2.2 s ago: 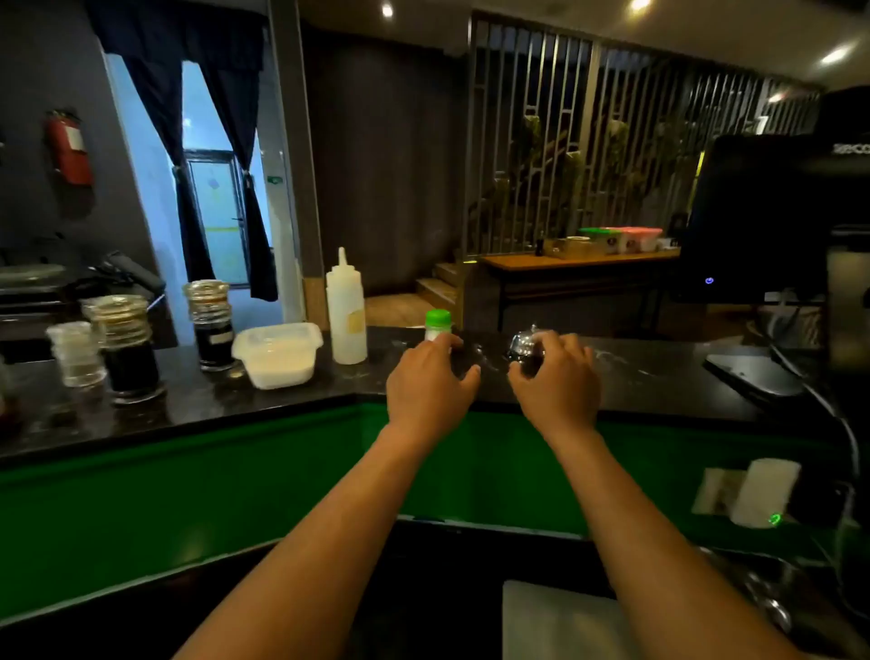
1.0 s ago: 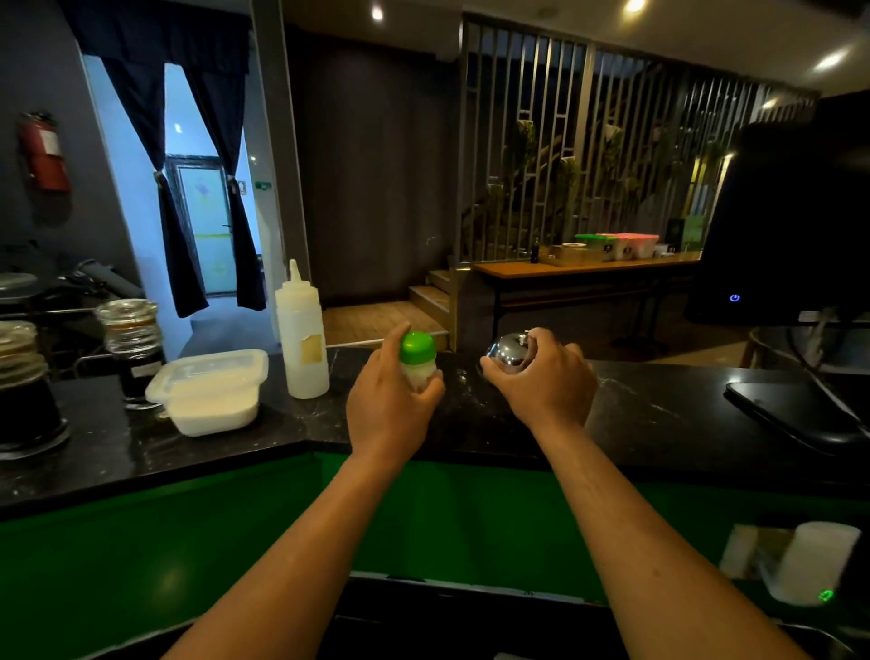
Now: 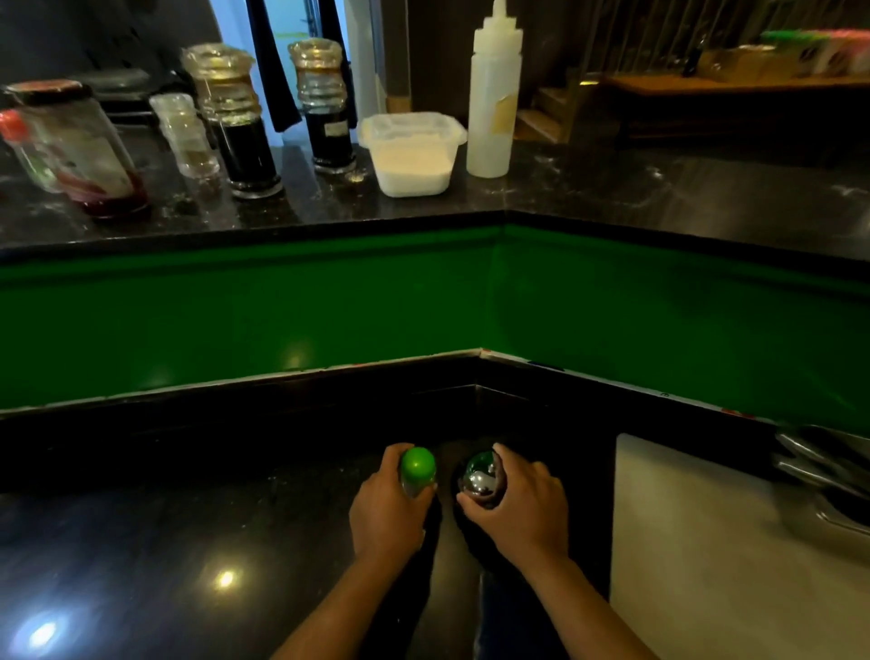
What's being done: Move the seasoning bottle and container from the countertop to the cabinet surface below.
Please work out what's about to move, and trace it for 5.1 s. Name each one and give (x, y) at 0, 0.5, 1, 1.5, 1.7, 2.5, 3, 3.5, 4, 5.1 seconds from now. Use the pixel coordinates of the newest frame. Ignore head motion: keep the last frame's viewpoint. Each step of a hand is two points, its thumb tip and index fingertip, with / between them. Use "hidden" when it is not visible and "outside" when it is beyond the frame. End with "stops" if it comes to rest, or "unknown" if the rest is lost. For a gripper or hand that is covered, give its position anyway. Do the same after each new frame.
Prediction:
green-capped shaker: (417, 471) (388, 455) stops
chrome service bell: (483, 478) (445, 446) (451, 456) stops
square tub of white powder: (412, 154) (412, 154) (412, 154) (412, 154) (412, 154) (429, 127) (314, 262) (224, 473) (253, 466) (238, 502)
white squeeze bottle: (493, 98) (493, 98) (493, 98) (493, 98) (493, 98) (502, 93) (518, 160) (378, 433) (348, 442) (344, 430)
left hand: (436, 483)/(413, 449) (405, 464)/(382, 437) (403, 461)/(371, 417) (420, 215)/(388, 158) (440, 130)/(393, 59) (453, 158)/(418, 107) (357, 291)/(311, 230) (271, 515)/(240, 450) (298, 499)/(265, 452) (246, 466)/(233, 433)
right hand: (459, 499)/(498, 450) (426, 461)/(454, 415) (438, 446)/(459, 405) (473, 248)/(482, 217) (482, 150)/(505, 120) (475, 106)/(519, 98) (474, 180)/(530, 155) (330, 460)/(382, 412) (319, 464)/(361, 419) (325, 424)/(351, 401)

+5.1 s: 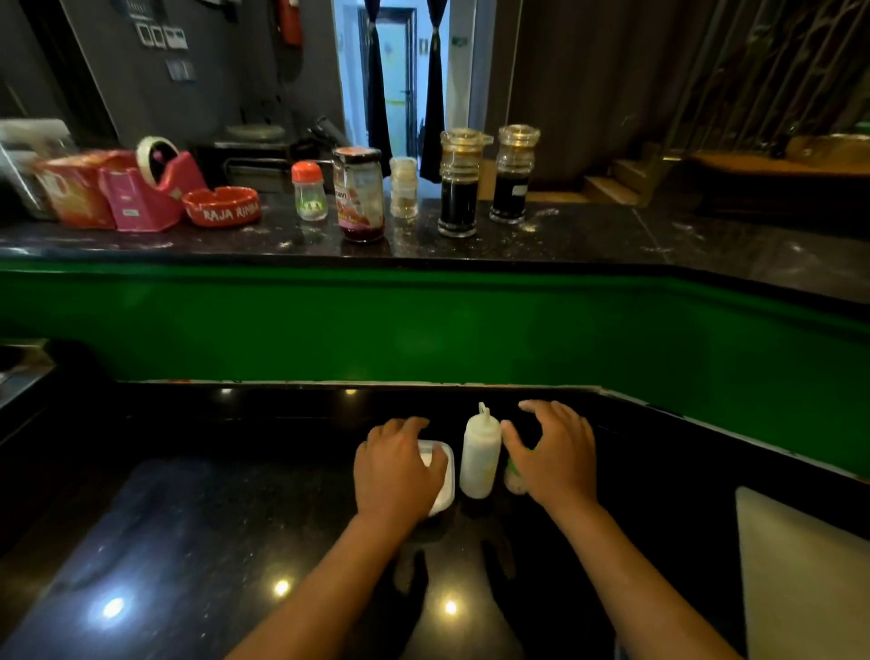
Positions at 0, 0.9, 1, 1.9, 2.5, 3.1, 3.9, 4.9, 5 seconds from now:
glass cruet of dark sauce: (461, 182) (461, 182) (460, 181) (464, 233) (492, 513) (491, 502) (495, 494) stops
labelled glass cruet of dark sauce: (514, 173) (514, 173) (514, 175) (570, 213) (576, 503) (558, 502) stops
left hand: (442, 446)/(424, 420) (485, 191)/(432, 167) (483, 200)/(456, 189) (491, 261)/(464, 241) (519, 556)/(493, 512) (514, 535)/(491, 505) (468, 490)/(461, 463) (390, 207)/(356, 194) (388, 209)/(356, 196)
right hand: (505, 422)/(520, 408) (505, 172)/(546, 158) (496, 176)/(539, 163) (532, 226)/(566, 216) (538, 523)/(576, 494) (531, 532)/(559, 495) (556, 481)/(567, 452) (387, 177)/(414, 167) (390, 181)/(410, 172)

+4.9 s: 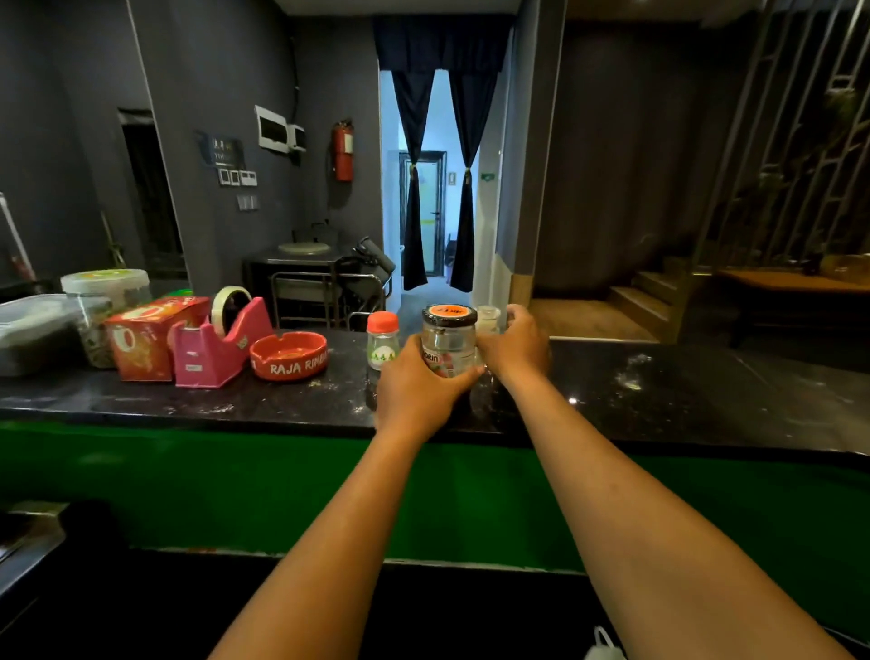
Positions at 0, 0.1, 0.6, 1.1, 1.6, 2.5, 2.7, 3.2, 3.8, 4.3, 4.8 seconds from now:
jam jar with orange-stickered lid: (449, 344) (449, 345) (442, 379) outside outside outside stops
small clear glass shaker: (487, 325) (488, 324) (533, 350) outside outside stops
red ashtray: (288, 355) (288, 355) (288, 355) (288, 355) (288, 355) (288, 355) (288, 355) (288, 355) (288, 351) (243, 468) outside
red-capped shaker: (382, 339) (382, 339) (382, 339) (382, 339) (382, 339) (382, 339) (382, 339) (382, 339) (377, 333) (396, 457) outside
left hand: (483, 368)/(441, 349) (481, 369)/(441, 351) (480, 420)/(439, 378) outside outside (367, 566)/(312, 469) (327, 441)/(283, 358) (306, 366)/(285, 342) (302, 359)/(295, 359) (267, 514)/(257, 500) outside
right hand: (471, 325)/(497, 313) (470, 327)/(490, 316) (506, 351)/(529, 342) outside outside (447, 564)/(471, 471) (379, 435)/(412, 367) (342, 336)/(391, 305) (358, 340)/(380, 311) (362, 463)/(412, 422) outside

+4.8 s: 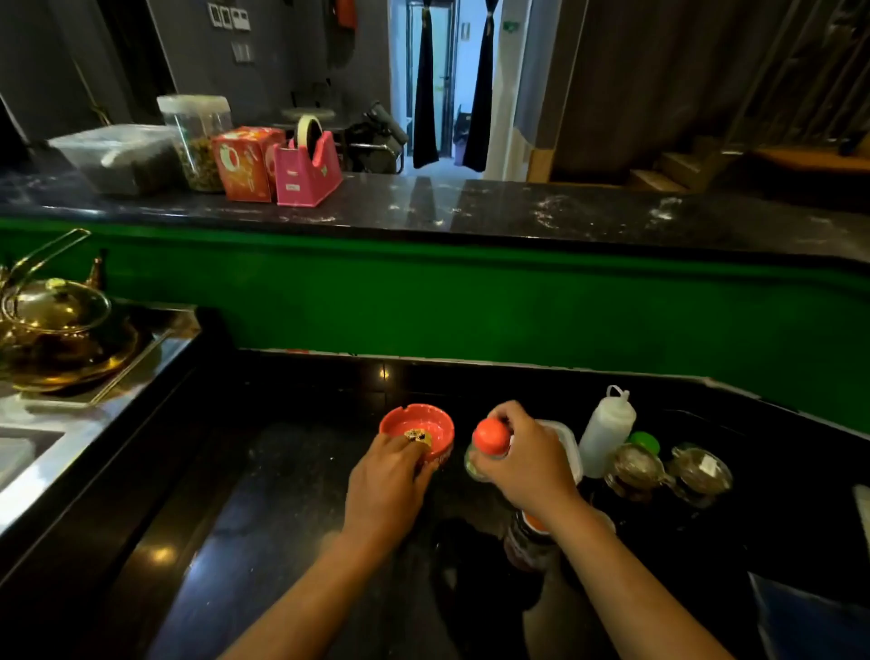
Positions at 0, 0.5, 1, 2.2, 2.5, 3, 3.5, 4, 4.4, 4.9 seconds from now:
red ashtray: (416, 433) (438, 442) (454, 440) stops
red-capped shaker: (487, 446) (487, 488) (480, 496) hidden hidden hidden hidden hidden (483, 499) (483, 499)
red-orange tea box: (247, 163) (247, 163) (247, 163) (247, 163) (247, 163) (248, 138) (236, 151) (276, 367) (314, 491) (340, 465)
pink tape dispenser: (307, 166) (307, 166) (307, 166) (307, 166) (307, 166) (299, 151) (329, 173) (364, 354) (382, 467) (394, 468)
left hand: (433, 474)/(425, 459) (454, 469)/(446, 459) (465, 466)/(457, 458) (271, 167)/(235, 136) (252, 146)/(227, 99) (273, 151)/(247, 138) (264, 186)/(224, 148) (305, 397)/(258, 369) (299, 505)/(279, 506) (326, 489)/(310, 493)
right hand: (466, 456)/(487, 425) (487, 494)/(489, 465) (480, 497)/(483, 465) (293, 188)/(320, 147) (263, 154)/(283, 118) (286, 165)/(306, 148) (322, 199)/(343, 179) (360, 382)/(385, 368) (374, 502)/(392, 488) (381, 507)/(399, 492)

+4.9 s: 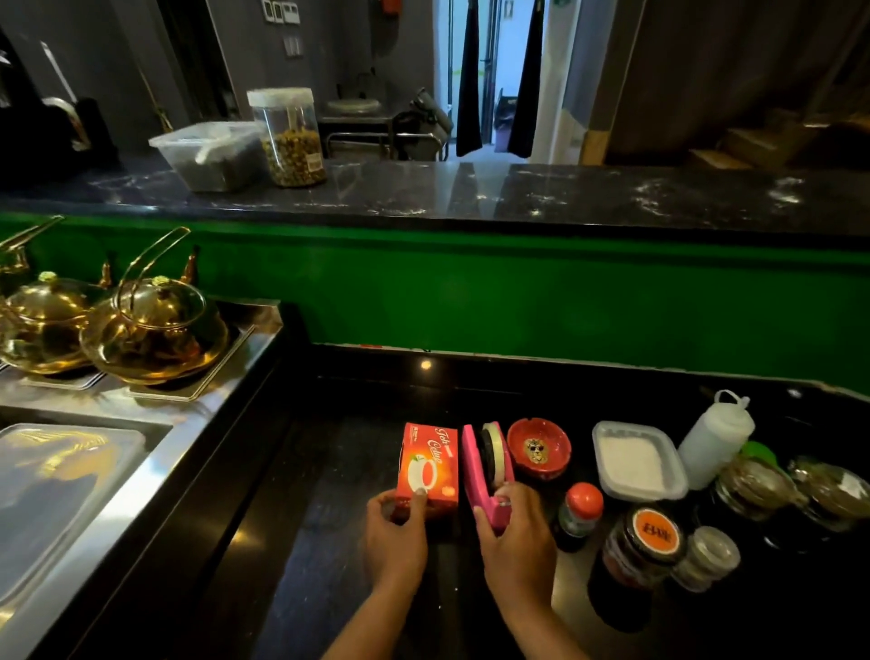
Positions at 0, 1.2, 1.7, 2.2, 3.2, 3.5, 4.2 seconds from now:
pink tape dispenser: (487, 472) (486, 454) stops
clear lidded tub with spoon: (211, 155) (211, 155) (211, 155) (224, 138) (229, 207) (257, 385) (277, 479)
plastic jar of dried buds: (288, 137) (288, 137) (288, 137) (282, 134) (330, 200) (365, 364) (364, 470)
left hand: (416, 491)/(399, 493) (335, 300)/(311, 282) (250, 155)/(219, 129) (254, 158)/(215, 131) (283, 244)/(224, 208) (308, 414)/(252, 378) (324, 513)/(280, 479)
right hand: (473, 512)/(492, 498) (401, 294)/(406, 276) (288, 158)/(311, 129) (254, 146)/(295, 76) (293, 217)/(367, 149) (336, 372)/(403, 324) (347, 503)/(377, 438)

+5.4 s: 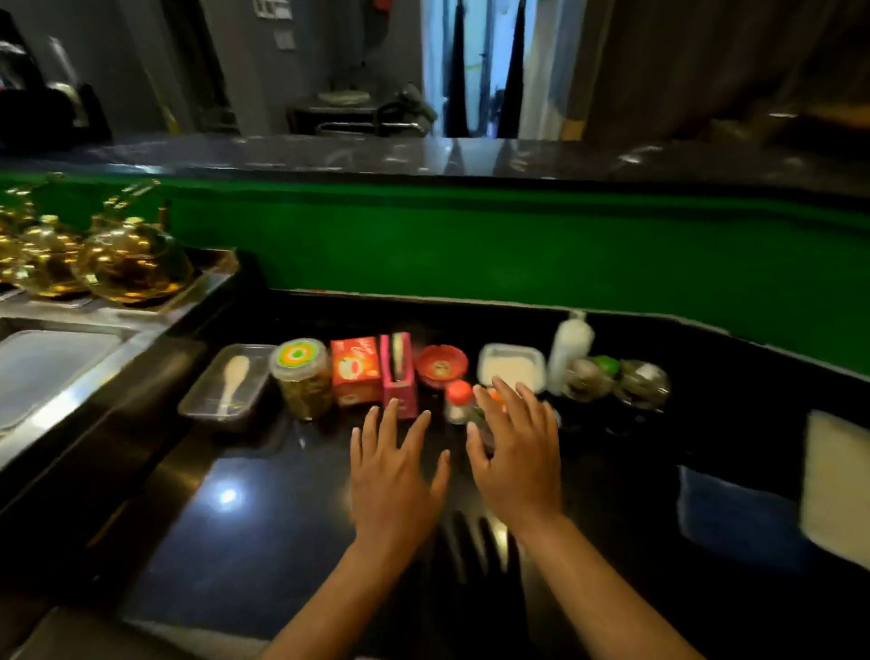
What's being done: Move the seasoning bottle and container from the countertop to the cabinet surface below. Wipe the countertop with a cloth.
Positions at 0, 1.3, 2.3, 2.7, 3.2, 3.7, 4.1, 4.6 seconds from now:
dark blue cloth: (739, 518) (761, 492) outside outside outside outside outside outside
left hand: (445, 455)/(425, 417) (706, 490)/(697, 493) outside outside outside outside outside outside
right hand: (475, 429)/(479, 391) (730, 545)/(734, 523) outside outside outside outside outside outside

